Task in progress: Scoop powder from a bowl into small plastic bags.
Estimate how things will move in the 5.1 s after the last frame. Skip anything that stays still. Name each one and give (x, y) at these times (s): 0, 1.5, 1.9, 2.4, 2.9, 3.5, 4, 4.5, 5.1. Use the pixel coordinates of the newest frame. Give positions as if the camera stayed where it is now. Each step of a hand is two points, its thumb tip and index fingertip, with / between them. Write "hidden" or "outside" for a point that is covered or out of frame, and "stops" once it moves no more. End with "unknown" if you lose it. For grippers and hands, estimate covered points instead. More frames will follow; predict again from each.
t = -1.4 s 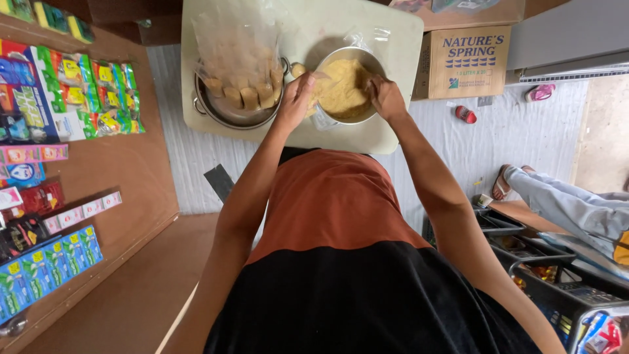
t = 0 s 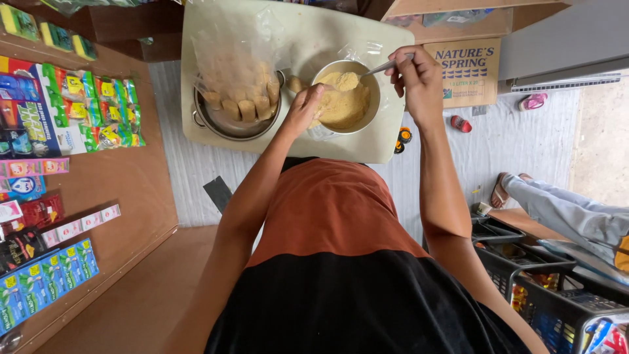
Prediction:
metal spoon: (374, 72) (349, 94) (382, 69) (383, 72) (360, 85) (407, 66) (343, 92) (376, 77) (380, 69)
small clear plastic bag: (322, 101) (310, 99) (318, 98) (327, 103) (332, 103) (327, 97) (311, 98) (314, 99) (324, 105)
left hand: (319, 87)/(334, 90) (298, 87)/(314, 88) (311, 87)/(326, 90) (323, 89)/(338, 93) (327, 85)/(337, 89) (321, 82)/(337, 82) (298, 84)/(318, 84) (304, 85)/(322, 88) (314, 85)/(336, 94)
right hand: (401, 54)/(393, 60) (363, 86)/(356, 88) (411, 56)/(402, 59) (412, 52)/(402, 59) (381, 79)/(376, 79) (445, 62)/(436, 63) (348, 88)/(346, 89) (403, 67)/(395, 68) (412, 45)/(402, 54)

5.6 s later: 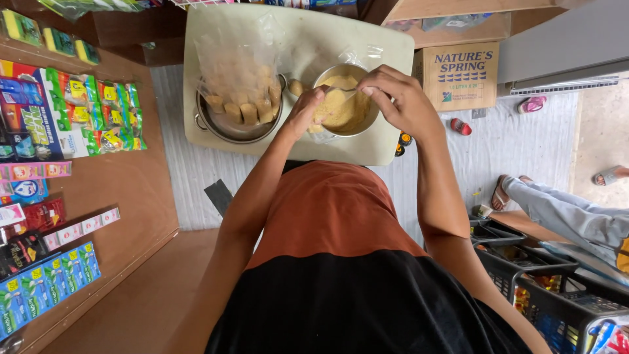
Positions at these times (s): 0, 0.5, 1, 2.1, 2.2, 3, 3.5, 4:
metal spoon: (350, 89) (403, 63) (357, 112) (350, 114) (350, 111) (352, 105) (355, 99) (359, 93)
small clear plastic bag: (326, 105) (330, 96) (335, 91) (318, 84) (301, 84) (250, 97) hidden hidden
left hand: (319, 91)/(330, 88) (333, 99)/(336, 85) (330, 82)/(341, 82) (317, 74)/(328, 73) (294, 75)/(306, 69) (242, 89)/(244, 86) (287, 70)/(288, 72) (304, 66)/(308, 59)
right hand: (369, 86)/(365, 85) (432, 64)/(427, 65) (358, 109)/(361, 106) (359, 116)/(357, 113) (355, 115)/(356, 109) (361, 104)/(360, 98) (367, 98)/(365, 99) (362, 97)/(365, 98)

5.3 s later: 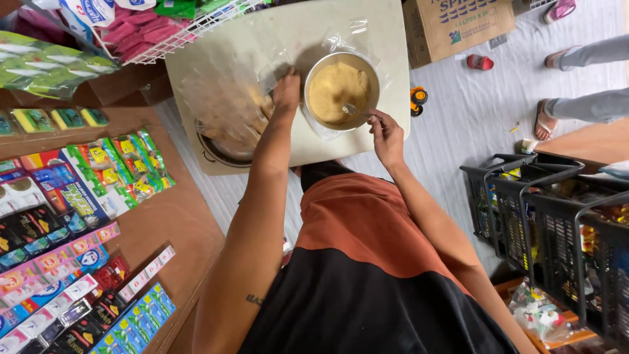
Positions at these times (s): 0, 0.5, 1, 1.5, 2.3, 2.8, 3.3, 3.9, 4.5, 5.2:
metal spoon: (360, 113) (359, 109) (364, 111) (363, 112) (364, 148) (366, 161) (368, 176) stops
small clear plastic bag: hidden (276, 89) (285, 120) (291, 146) (327, 181) (344, 193) (345, 169) (335, 161) (354, 169) (354, 167)
left hand: (295, 80)/(298, 76) (294, 94)/(297, 80) (301, 122)/(299, 119) (295, 142)/(293, 135) (325, 184)/(318, 178) (353, 189)/(340, 171) (299, 189)/(295, 184) (286, 180)/(277, 172) (344, 179)/(343, 172) (330, 176)/(329, 168)
right hand: (372, 117)/(370, 110) (374, 114)/(370, 108) (380, 114)/(375, 109) (371, 114)/(370, 109) (370, 162)/(366, 152) (354, 184)/(353, 179) (396, 138)/(394, 144) (390, 139)/(388, 146) (372, 180)/(381, 163) (372, 168)/(379, 163)

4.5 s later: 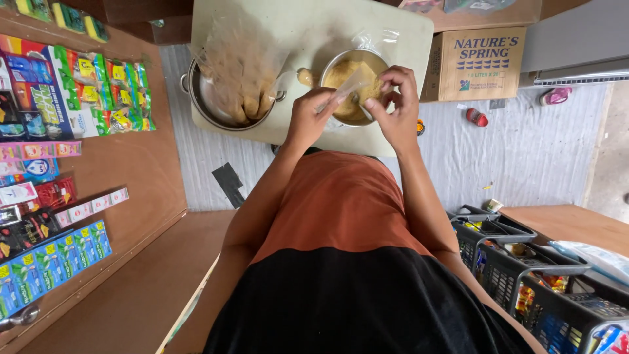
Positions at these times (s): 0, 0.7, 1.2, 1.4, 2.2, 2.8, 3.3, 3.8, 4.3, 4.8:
metal spoon: (364, 109) (364, 109) (364, 109) (364, 109) (364, 109) (364, 109) (364, 109) (364, 109) (364, 109) (367, 97)
small clear plastic bag: (354, 84) (352, 88) (334, 97) (339, 100) (344, 91) (341, 97) (336, 94) (336, 97) (323, 97) (306, 103)
left hand: (340, 98)/(341, 92) (326, 100)/(327, 94) (322, 116)/(314, 101) (346, 122)/(339, 95) (340, 100)/(334, 80) (327, 103)/(323, 97) (320, 105)/(311, 98) (340, 101)/(330, 88) (327, 97)/(318, 92) (316, 103)/(304, 98)
right hand: (368, 95)/(381, 80) (370, 90)/(378, 85) (358, 93)/(364, 89) (353, 89)/(357, 88) (351, 97)/(353, 80) (363, 102)/(361, 85) (362, 95)/(362, 83) (346, 105)/(347, 94) (379, 92)/(377, 87) (371, 98)/(372, 99)

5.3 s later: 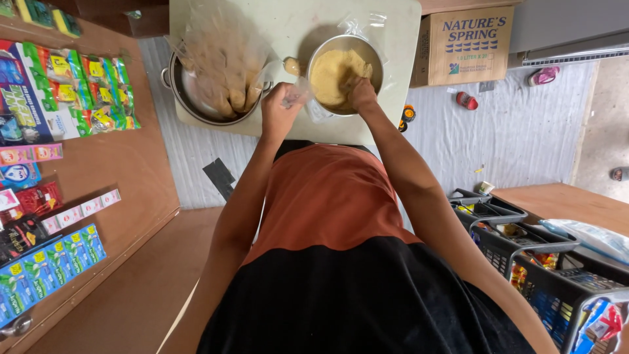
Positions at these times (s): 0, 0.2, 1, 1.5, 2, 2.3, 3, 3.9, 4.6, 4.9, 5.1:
metal spoon: (352, 86) (345, 90) (366, 71) (349, 82) (382, 59) (364, 71) (356, 67) (358, 71) (374, 65) (348, 84) (341, 76)
small clear plastic bag: (298, 97) (300, 98) (323, 84) (332, 84) (321, 83) (317, 92) (315, 87) (330, 83) (316, 84) (308, 85) (299, 92)
left hand: (306, 95)/(294, 92) (308, 98)/(296, 91) (323, 89)/(315, 82) (333, 91)/(329, 76) (325, 89)/(318, 77) (320, 95)/(312, 84) (313, 95)/(304, 85) (333, 90)/(326, 76) (322, 88)/(313, 75) (312, 92)/(302, 83) (304, 97)/(293, 87)
right hand: (351, 88)/(354, 80) (350, 90)/(346, 84) (388, 70)/(376, 65) (354, 83)/(354, 77) (409, 53)/(402, 54) (362, 62)/(367, 65) (370, 52)/(364, 59) (373, 60)/(367, 64) (401, 48)/(392, 54) (353, 60)/(356, 62) (344, 62)/(343, 69)

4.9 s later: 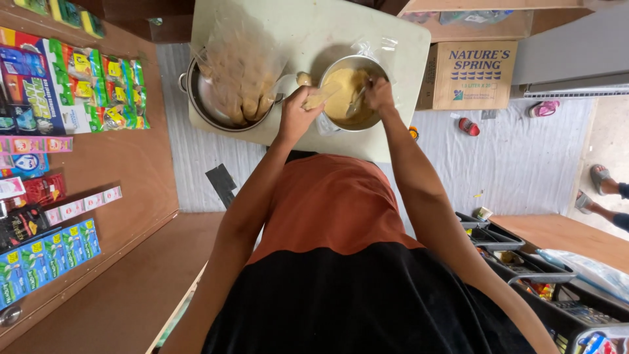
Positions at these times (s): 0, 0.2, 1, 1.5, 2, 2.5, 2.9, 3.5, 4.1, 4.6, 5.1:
metal spoon: (358, 98) (351, 91) (390, 78) (388, 82) (362, 94) (375, 89) (351, 91) (385, 82) (379, 84) (389, 79) (360, 101)
small clear plastic bag: (321, 95) (313, 101) (336, 96) (336, 98) (341, 99) (326, 96) (315, 97) (332, 95) (337, 95) (336, 95) (323, 96)
left hand: (325, 102)/(316, 92) (317, 106)/(307, 95) (332, 106)/(326, 94) (336, 106)/(331, 91) (344, 105)/(337, 91) (332, 103)/(324, 89) (319, 105)/(310, 93) (331, 105)/(324, 90) (339, 106)/(333, 89) (340, 103)/(333, 86) (326, 102)/(319, 89)
right hand: (365, 76)/(368, 78) (356, 77)/(355, 83) (418, 65)/(409, 71) (415, 68)/(406, 74) (373, 93)/(371, 91) (399, 76)/(390, 77) (360, 80)/(359, 85) (410, 71)/(401, 76) (407, 71)/(398, 75) (414, 75)/(408, 78) (372, 83)/(374, 87)

